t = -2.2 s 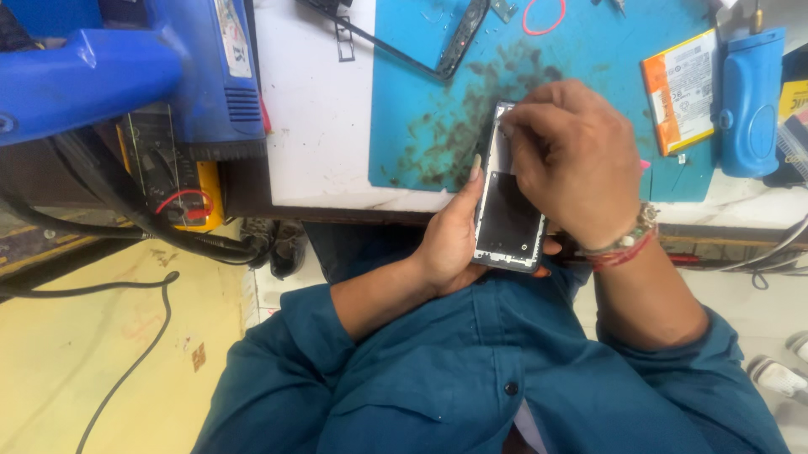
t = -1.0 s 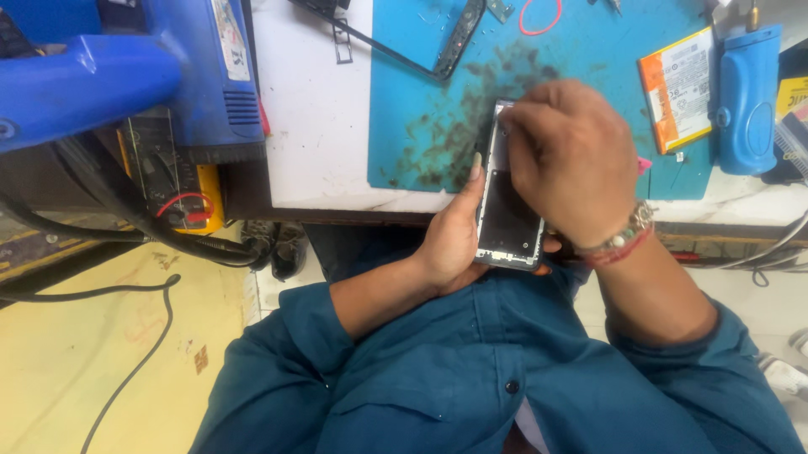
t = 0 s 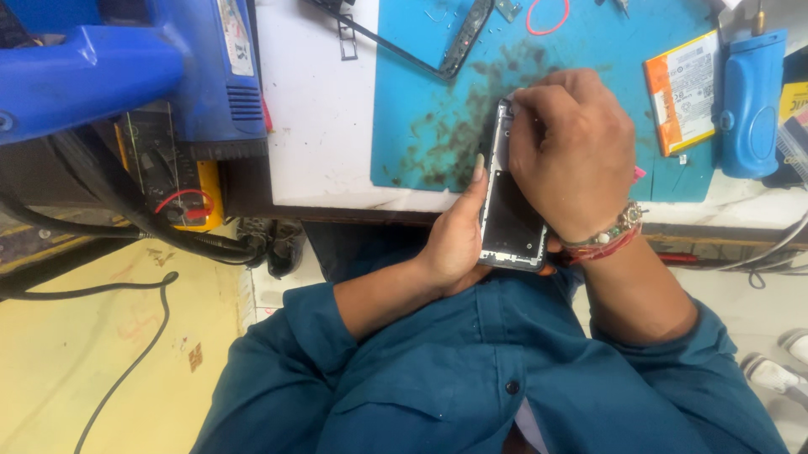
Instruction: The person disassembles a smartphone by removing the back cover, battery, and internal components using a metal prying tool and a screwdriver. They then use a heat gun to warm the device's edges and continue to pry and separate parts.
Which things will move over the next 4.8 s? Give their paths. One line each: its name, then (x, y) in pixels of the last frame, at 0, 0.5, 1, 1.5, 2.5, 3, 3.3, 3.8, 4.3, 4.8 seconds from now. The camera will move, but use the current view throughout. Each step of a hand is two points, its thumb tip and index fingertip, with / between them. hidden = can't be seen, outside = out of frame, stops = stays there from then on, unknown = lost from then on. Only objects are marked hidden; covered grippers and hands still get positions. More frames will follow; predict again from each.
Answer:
smartphone chassis: (521, 184) (519, 188) (519, 187) (523, 187) (562, 112) (564, 102) (564, 102) (544, 98) stops
pink utility knife: (636, 173) (641, 168) (639, 202) (631, 239) (634, 218) (591, 212) (519, 218) (603, 58) (631, 51) (658, 45)
left hand: (475, 167)/(542, 184) (473, 166)/(544, 182) (473, 169)/(528, 173) (477, 166)/(534, 172) (483, 128)/(558, 157) (514, 236)/(515, 204) (494, 217)/(496, 219) (513, 183)/(481, 115) (519, 193)/(507, 89) (522, 193)/(506, 92)
right hand: (523, 111)/(523, 106) (513, 132)/(512, 129) (507, 191)/(502, 181) (503, 251)/(490, 237) (529, 205)/(541, 192) (495, 239)/(513, 166) (500, 232)/(507, 188) (581, 50)/(574, 38) (588, 27)/(577, 18) (583, 40)/(558, 28)

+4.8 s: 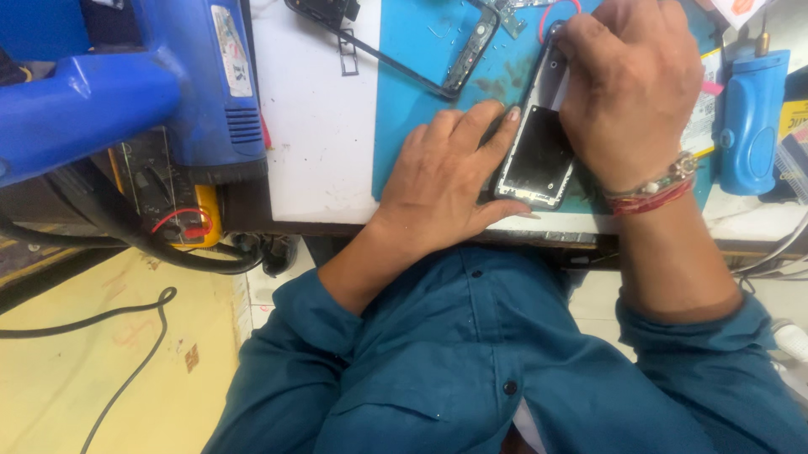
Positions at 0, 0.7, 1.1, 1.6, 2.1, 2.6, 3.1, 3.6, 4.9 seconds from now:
smartphone chassis: (548, 117) (565, 116) (562, 128) (569, 133) (547, 122) (550, 115) (562, 124) stops
pink utility knife: (669, 73) (626, 193) (633, 199) (579, 199) (662, 86) (668, 88) (625, 205) (586, 206) (542, 170)
left hand: (526, 215)/(511, 114) (512, 212)/(511, 118) (519, 227)/(510, 120) (500, 185)/(481, 186) (516, 228)/(504, 116) (525, 211)/(505, 119) (498, 208)/(508, 125) (550, 248)/(538, 161) (509, 213)/(520, 199)
right hand: (592, 64)/(566, 52) (523, 196)/(509, 168) (548, 198)/(536, 178) (535, 191)/(538, 176) (587, 49)/(573, 45) (583, 81)/(553, 72) (522, 218)/(499, 192) (608, 173)/(601, 157) (641, 119)/(597, 133)

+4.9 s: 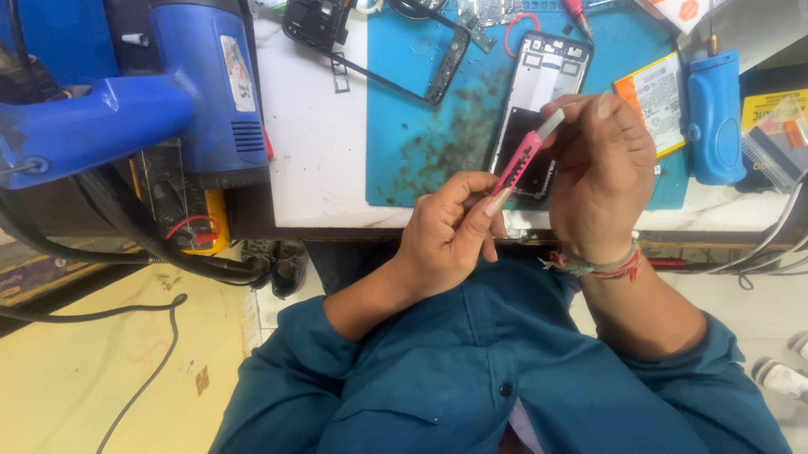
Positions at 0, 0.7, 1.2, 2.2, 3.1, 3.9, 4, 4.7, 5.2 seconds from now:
smartphone chassis: (540, 117) (540, 117) (540, 117) (549, 123) (531, 147) (526, 137) stops
pink utility knife: (523, 159) (529, 166) hidden hidden hidden (655, 80) stops
metal tweezers: hidden hidden hidden hidden (694, 44) (545, 139) (544, 138) (537, 145) (609, 135)
red rubber band: (523, 34) (523, 34) (523, 34) (554, 47) (592, 94) stops
white box with orange lettering: (682, 11) (682, 11) (682, 11) (723, 17) (536, 41) stops
left hand: (496, 202)/(507, 191) (495, 204)/(502, 194) (524, 216)/(498, 147) (535, 198)/(532, 115) (501, 202)/(494, 139) (511, 221)/(523, 172) (510, 222)/(521, 175) (513, 224)/(510, 177) (513, 207)/(529, 146)
right hand: (608, 106)/(571, 123) (712, 72)/(649, 118) (614, 100)/(612, 76) (705, 8)/(696, 0) (659, 49)/(655, 38) (487, 135)/(493, 120) (485, 135)/(492, 117) (480, 135)/(485, 121) (550, 117)/(562, 106)

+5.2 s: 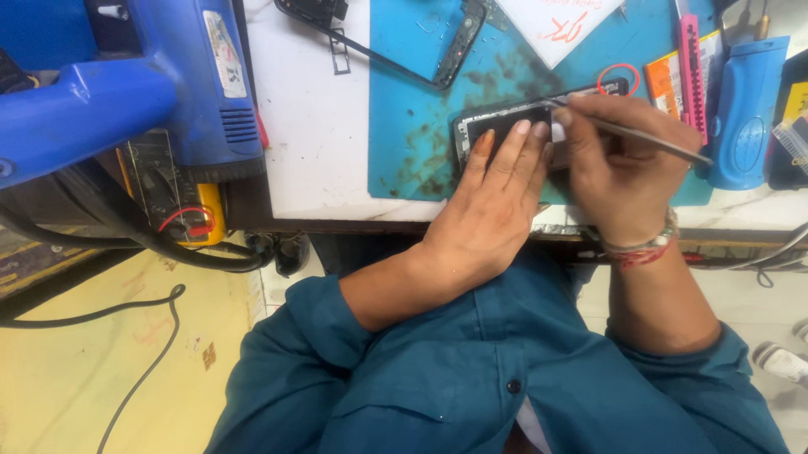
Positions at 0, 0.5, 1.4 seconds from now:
metal tweezers: (631, 132) (722, 123) (723, 166)
red rubber band: (619, 82) (634, 78) (636, 95)
right hand: (567, 111)/(581, 98) (650, 101)/(671, 91) (661, 151)/(667, 149)

